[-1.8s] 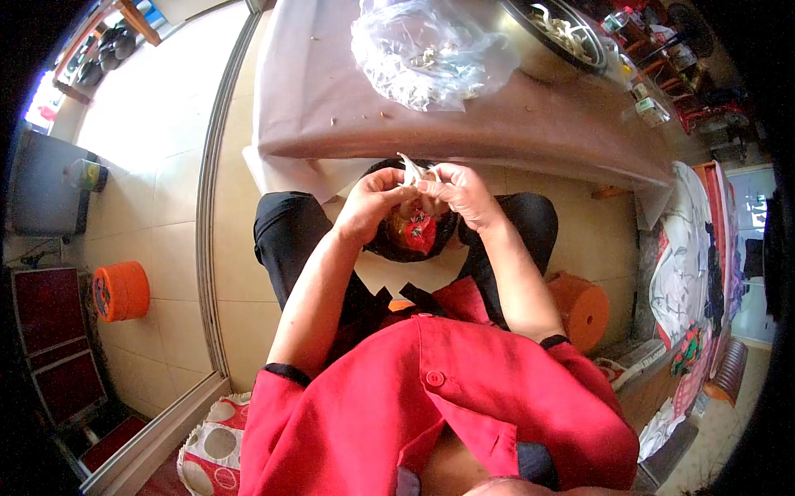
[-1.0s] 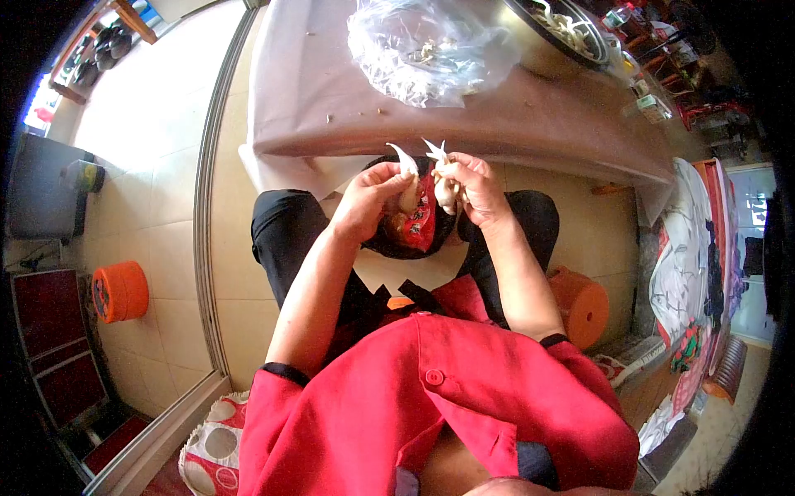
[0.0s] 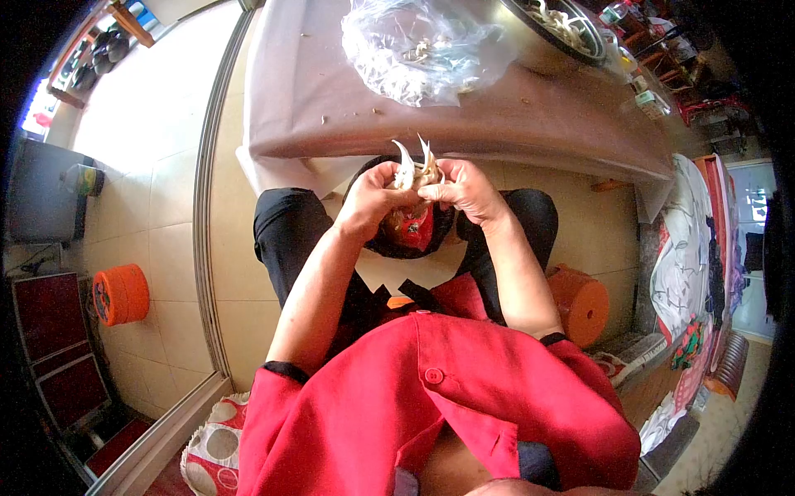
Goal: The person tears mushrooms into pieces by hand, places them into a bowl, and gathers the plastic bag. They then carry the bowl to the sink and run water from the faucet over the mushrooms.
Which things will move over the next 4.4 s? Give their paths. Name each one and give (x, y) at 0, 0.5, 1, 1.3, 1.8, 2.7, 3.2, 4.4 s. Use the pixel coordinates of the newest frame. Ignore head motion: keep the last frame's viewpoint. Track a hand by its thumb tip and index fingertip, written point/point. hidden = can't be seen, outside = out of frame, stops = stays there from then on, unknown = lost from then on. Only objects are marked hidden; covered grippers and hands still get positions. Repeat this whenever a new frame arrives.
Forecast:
bunch of white mushrooms: (420, 171) (418, 178) (433, 171) (419, 177) (439, 166) (460, 166) (419, 171) (420, 173)
left hand: (418, 194)/(416, 176) (420, 190)/(419, 182) (410, 187)/(411, 181) (416, 191)/(419, 183) (408, 180)/(417, 167) (408, 178)/(401, 178) (421, 185)/(416, 179) (426, 199)/(423, 184)
right hand: (423, 190)/(417, 179) (423, 195)/(419, 187) (460, 161)/(458, 158) (425, 174)/(418, 168) (438, 159)/(435, 162) (465, 160)/(463, 168) (424, 178)/(422, 178) (413, 182)/(414, 179)

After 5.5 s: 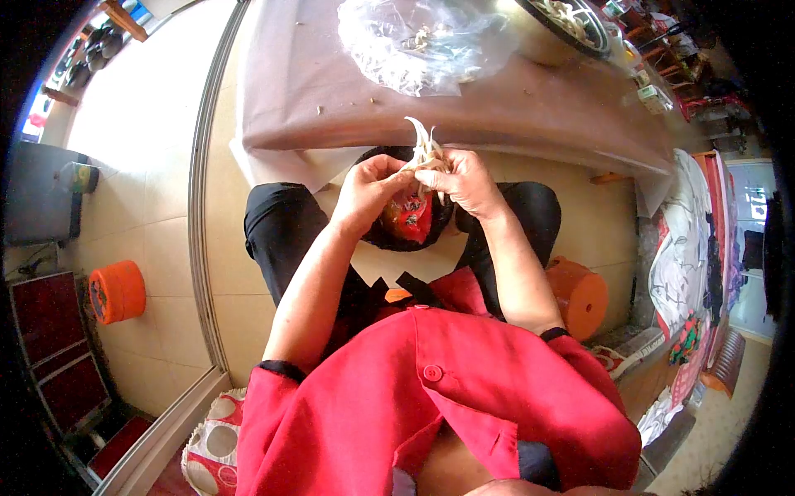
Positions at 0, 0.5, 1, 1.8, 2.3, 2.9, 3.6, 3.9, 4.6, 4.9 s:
bunch of white mushrooms: (426, 156) (491, 142) (424, 160) (418, 177) (437, 154) (618, 32) hidden hidden hidden hidden
clear plastic bag with green print: (420, 40) (420, 40) (420, 40) (420, 40) (420, 40) (420, 40) (420, 40) (414, 36) (407, 44) (407, 62)
left hand: (412, 175)/(412, 171) (391, 168)/(391, 167) (408, 175)/(404, 170) (409, 188)/(406, 189) (408, 180)/(404, 181) (395, 160)/(397, 156) (404, 119)/(376, 82) (441, 214)/(433, 168) (388, 66)/(345, 56) (374, 107)/(353, 76)
right hand: (422, 177)/(417, 174) (492, 147)/(488, 141) (413, 175)/(417, 165) (416, 196)/(410, 188) (439, 163)/(436, 156) (621, 24)/(599, 25) (468, 34)/(477, 17) (466, 48)/(484, 29) (467, 97)/(465, 67) (475, 115)/(476, 95)

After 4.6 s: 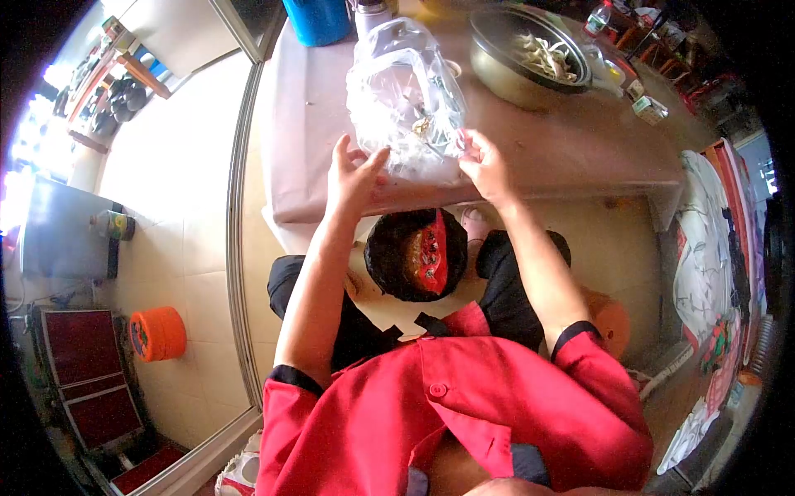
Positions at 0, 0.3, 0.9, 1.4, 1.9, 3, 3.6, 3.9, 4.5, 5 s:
clear plastic bag with green print: (406, 109) (408, 128) (385, 159) (417, 242) (427, 256) (418, 226) (414, 238) (425, 238) (437, 246) (446, 255)
left hand: (384, 148)/(349, 138) (378, 185)/(358, 156) (381, 230)/(363, 213) (369, 244)/(372, 238) (375, 243)/(378, 234) (374, 258)/(358, 246) (373, 278)/(370, 262) (385, 296)/(381, 269) (448, 308)/(447, 240) (486, 327)/(496, 270)
right hand: (460, 161)/(454, 133) (465, 180)/(465, 161) (409, 174)/(443, 117) (444, 246)/(442, 228) (452, 242)/(448, 231) (449, 208)/(450, 200) (466, 246)/(482, 246) (411, 285)/(412, 281) (385, 272)/(386, 260) (392, 274)/(390, 268)

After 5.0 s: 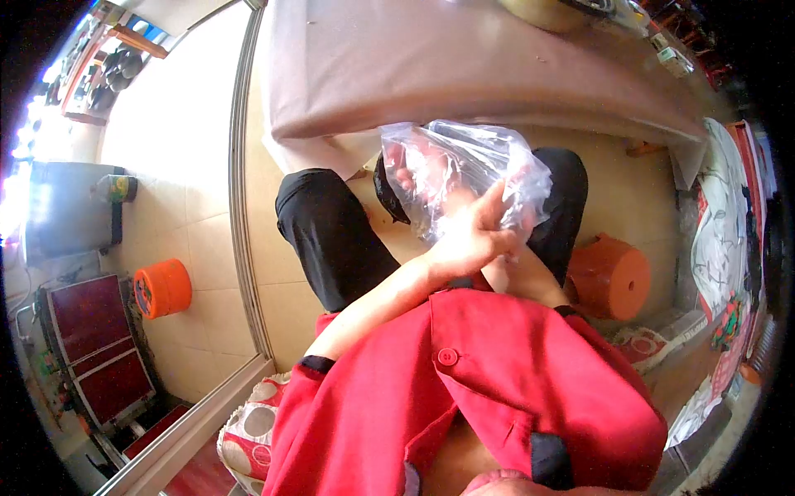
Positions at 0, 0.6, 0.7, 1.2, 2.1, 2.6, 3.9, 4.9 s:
clear plastic bag with green print: (463, 176) (366, 163) (351, 171) (320, 176) (383, 180) (388, 190) (354, 185) (390, 138)
left hand: (515, 245)/(525, 179) (312, 194)/(320, 163) (288, 205)/(296, 180) (251, 227)/(248, 191) (300, 224)/(293, 204) (322, 217)/(315, 201) (278, 201)/(288, 184) (367, 127)/(359, 95)
right hand: (404, 184)/(401, 180) (408, 178)/(413, 197) (447, 149)/(448, 171) (408, 154)/(414, 157) (471, 133)/(467, 123) (471, 133)/(474, 125) (391, 257)/(384, 235) (381, 194)/(381, 182)

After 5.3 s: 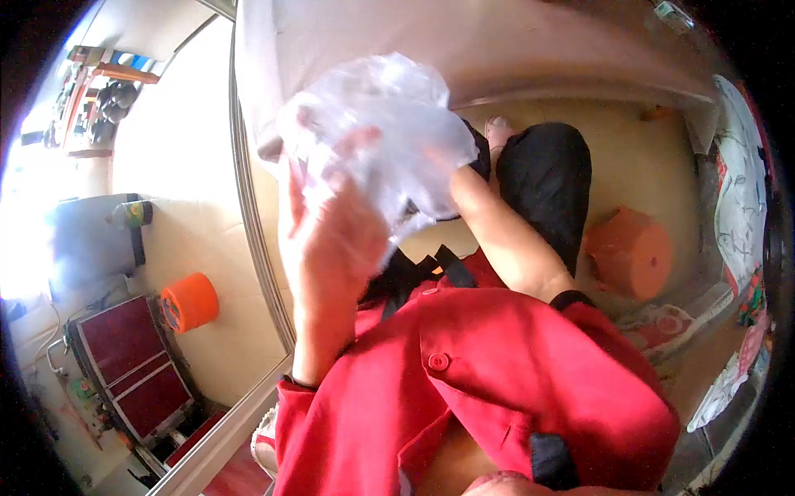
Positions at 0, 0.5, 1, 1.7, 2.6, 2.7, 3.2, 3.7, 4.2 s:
clear plastic bag with green print: (379, 139) (445, 174) (431, 164) (315, 168) (241, 181) (244, 179) (231, 186) (236, 183) (229, 196)
left hand: (347, 185)/(322, 135) (448, 254)/(455, 219) (388, 192)/(368, 151) (287, 180)/(282, 165) (224, 201)/(233, 182) (223, 201)/(232, 182) (257, 198)/(238, 193) (251, 204)/(243, 198) (206, 215)/(212, 191)
right hand: (383, 176)/(382, 166) (418, 177)/(409, 167) (400, 161)/(394, 155) (422, 148)/(423, 149) (483, 20)/(502, 2) (491, 19)/(521, 1) (413, 154)/(406, 115) (274, 55)/(267, 27) (363, 181)/(342, 118)

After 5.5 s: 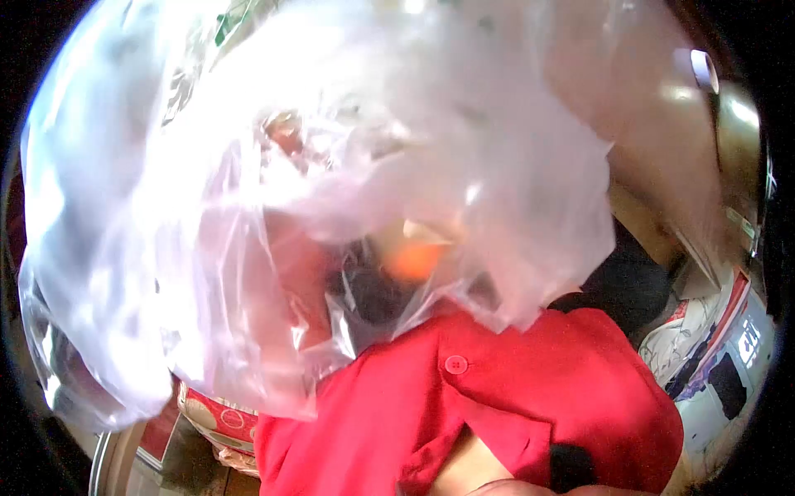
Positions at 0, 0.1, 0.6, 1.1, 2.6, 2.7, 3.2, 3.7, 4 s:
clear plastic bag with green print: (311, 186) (299, 187) (315, 178) (329, 59) (508, 241) (502, 253) (470, 206) (515, 241) (494, 256)
left hand: (221, 204)/(237, 166) (225, 197)/(242, 161) (239, 187)/(255, 154) (254, 140)/(277, 104) (479, 254)/(464, 233) (483, 266)/(466, 231) (486, 193)/(461, 171) (518, 208)/(514, 189) (499, 227)/(483, 229)
right hand: (452, 205)/(456, 183) (448, 201)/(451, 179) (440, 204)/(436, 179) (469, 232)/(474, 219) (627, 265)/(629, 248) (682, 273)/(679, 254) unknown

